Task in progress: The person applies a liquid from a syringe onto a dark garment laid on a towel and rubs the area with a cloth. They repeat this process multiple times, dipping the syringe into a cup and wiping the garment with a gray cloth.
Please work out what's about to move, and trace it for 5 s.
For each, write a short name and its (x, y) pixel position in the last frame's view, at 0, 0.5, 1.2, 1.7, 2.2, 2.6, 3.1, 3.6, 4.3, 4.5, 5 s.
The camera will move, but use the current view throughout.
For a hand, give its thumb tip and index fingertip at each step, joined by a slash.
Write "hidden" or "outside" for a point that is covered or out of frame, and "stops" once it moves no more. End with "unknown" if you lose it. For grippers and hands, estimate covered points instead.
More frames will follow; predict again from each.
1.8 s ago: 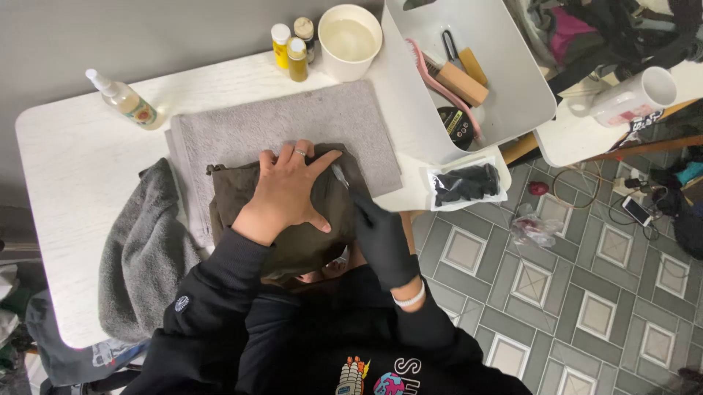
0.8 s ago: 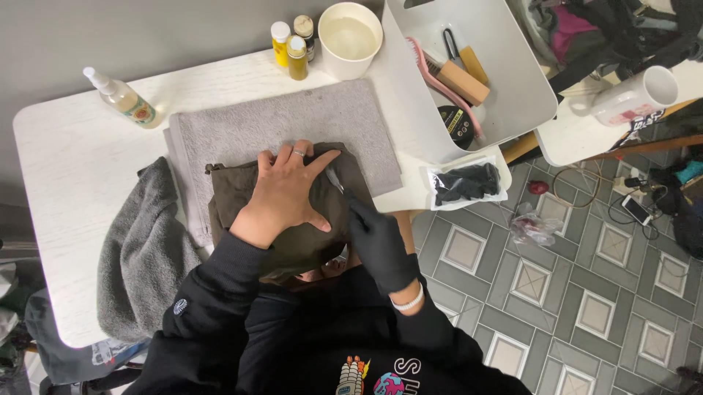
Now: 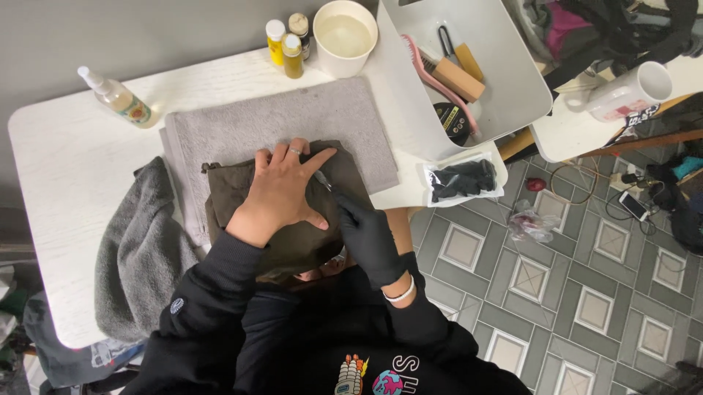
clear-handled toothbrush: (328, 188) (329, 185) (345, 199) (347, 196) (349, 193) (357, 194) (358, 192) (363, 188) (359, 179) (363, 191) (365, 193)
right hand: (335, 204)/(335, 185) (336, 199)/(343, 179) (361, 222)/(353, 203) (356, 224)/(356, 201) (358, 221)/(355, 198) (366, 225)/(365, 201) (368, 222)/(367, 198) (376, 213)/(371, 187) (371, 202)/(366, 178) (379, 215)/(372, 191) (377, 217)/(373, 192)

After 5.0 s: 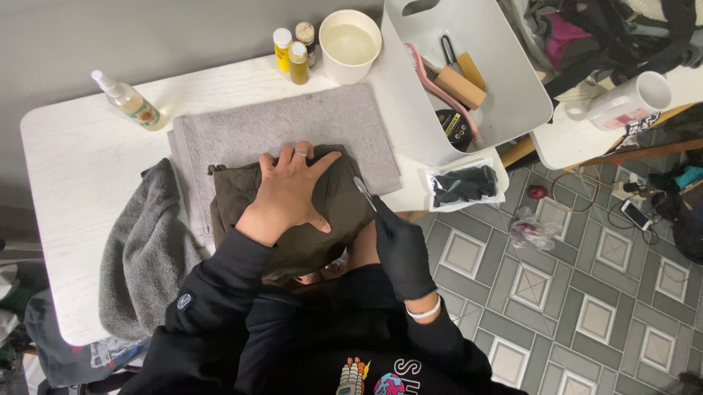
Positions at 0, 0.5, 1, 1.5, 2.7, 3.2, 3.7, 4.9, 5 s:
clear-handled toothbrush: (368, 196) (362, 192) (372, 186) (369, 178) stops
dark olive fabric bag: (294, 230) (295, 231) (294, 230) (288, 214) (319, 232) (317, 226) (314, 231) (286, 215) (286, 215)
dark gray fluffy cloth: (146, 258) (146, 258) (146, 258) (158, 258) (264, 216) (259, 216) (248, 222) (157, 261) (158, 260)
left hand: (325, 235)/(334, 155) (324, 236)/(333, 156) (327, 232)/(331, 153) (172, 212)/(153, 191) (329, 199)/(335, 181) (313, 187)/(307, 183) (313, 206)/(292, 192) (152, 199)/(133, 211) (163, 207)/(140, 198)
right hand: (380, 220)/(376, 195) (375, 215)/(370, 187) (365, 203)/(376, 173) (363, 200)/(374, 176) (359, 190)/(377, 184) (357, 195)/(376, 180) (358, 194)/(375, 180) (360, 198)/(375, 181) (360, 199)/(375, 183)

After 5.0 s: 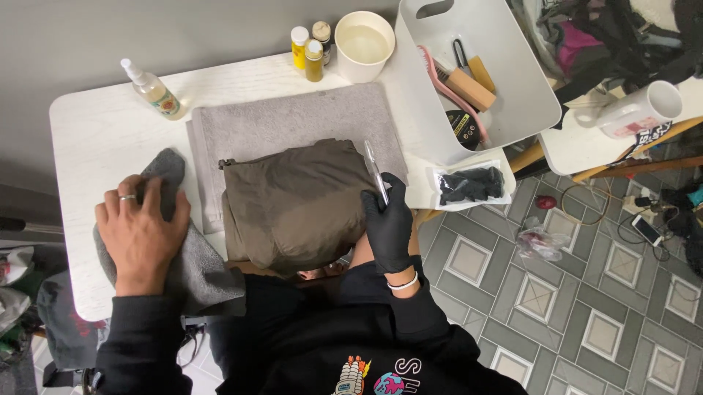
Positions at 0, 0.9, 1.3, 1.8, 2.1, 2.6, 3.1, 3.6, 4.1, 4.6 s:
clear-handled toothbrush: (377, 173) (372, 179) (370, 202) (414, 173) (355, 131) (351, 129) (364, 123) (339, 127) (345, 109) (360, 83)
dark olive fabric bag: (295, 206) (301, 213) (296, 230) (294, 225) (283, 203) (285, 190) (279, 188) (287, 189) stops
dark gray fluffy cloth: (170, 244) (142, 236) stops
left hand: (179, 191)/(158, 182) (254, 226)/(237, 237) (238, 251)/(220, 259) (241, 252)/(209, 211) (227, 174)/(199, 136) (234, 171)/(206, 138) (231, 176)/(193, 154) (236, 153)/(213, 129) (223, 159)/(181, 118) (233, 150)/(231, 133)
right hand: (368, 194)/(383, 179) (369, 194)/(378, 184) (371, 220)/(379, 217) (401, 194)/(409, 195) (356, 134)/(358, 133) (349, 127)/(351, 128) (345, 130)/(356, 123) (333, 126)/(344, 137) (333, 131)/(349, 138) (359, 109)/(362, 104)

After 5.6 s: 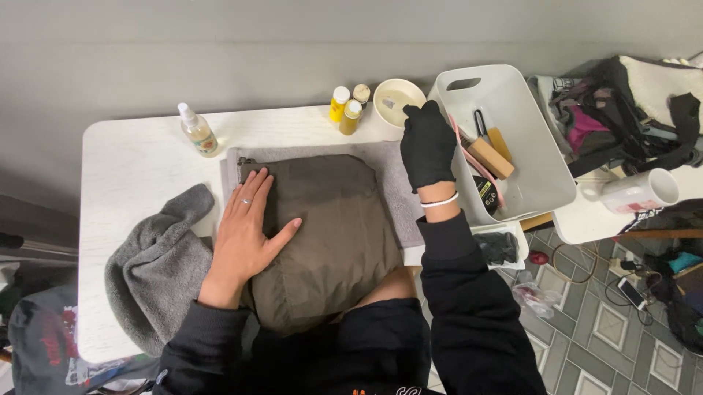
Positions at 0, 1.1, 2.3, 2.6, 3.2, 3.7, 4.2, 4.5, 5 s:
clear-handled toothbrush: (400, 110) (393, 107) (405, 106) (420, 115) (306, 242) (302, 238) (300, 243) (305, 229) (303, 239)
dark olive fabric bag: (323, 237) (323, 237) (323, 237) (323, 237) (313, 241) (311, 244) stops
left hand: (301, 222)/(272, 179) (298, 223)/(270, 179) (269, 206)/(264, 177) (255, 201)/(262, 180) (241, 201)/(260, 186) (243, 191)/(253, 184) (245, 194)/(251, 183) (270, 206)/(262, 192) (258, 196)/(265, 195)
right hand: (410, 117)/(407, 104) (401, 114)/(405, 110) (414, 111)/(410, 111) (427, 137)/(417, 138) (325, 259)/(316, 240) (320, 248)/(314, 238) (315, 243)/(306, 239) (323, 235)/(316, 231) (321, 238)/(312, 235)

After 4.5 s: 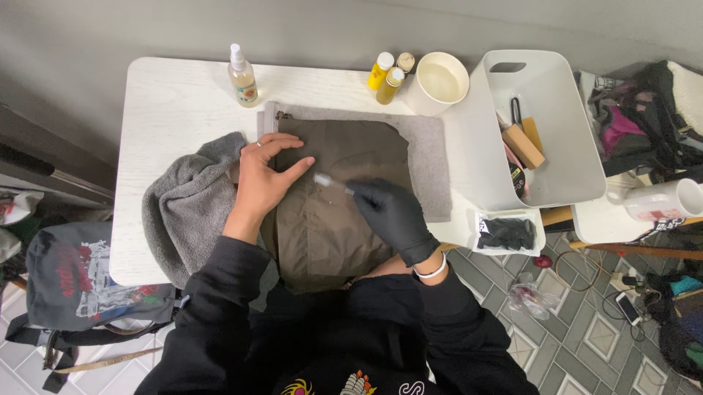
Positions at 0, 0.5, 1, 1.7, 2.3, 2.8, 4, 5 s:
clear-handled toothbrush: (338, 187) (335, 195) (334, 190) (335, 179) (339, 177) (341, 196) (353, 175) (355, 190)
left hand: (309, 158)/(303, 143) (299, 146)/(306, 146) (302, 149)/(306, 148) (295, 141)/(309, 145) (297, 142)/(308, 145) (309, 155)/(315, 146) (306, 151)/(314, 146) (304, 149)/(316, 145)
right hand: (355, 195)/(349, 190) (354, 197)/(344, 193) (350, 192)/(341, 186) (350, 185)/(341, 182) (356, 184)/(348, 178) (359, 199)/(347, 191) (369, 177)/(363, 175) (369, 187)/(361, 182)

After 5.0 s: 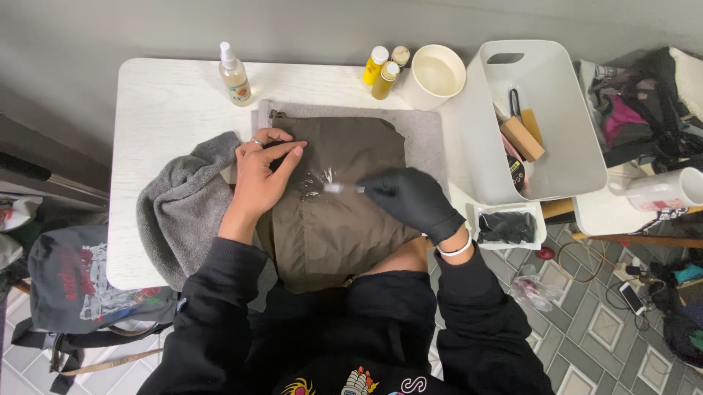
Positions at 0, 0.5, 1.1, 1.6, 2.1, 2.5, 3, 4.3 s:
clear-handled toothbrush: (350, 189) (359, 174) (344, 173) (328, 187) (324, 180) (325, 190) (346, 182) (354, 193)
right hand: (364, 186)/(356, 181) (378, 178)/(370, 173) (362, 178)/(353, 171) (344, 187)/(334, 182) (340, 182)/(333, 180) (341, 186)/(332, 183) (364, 183)/(358, 179) (371, 192)/(362, 186)

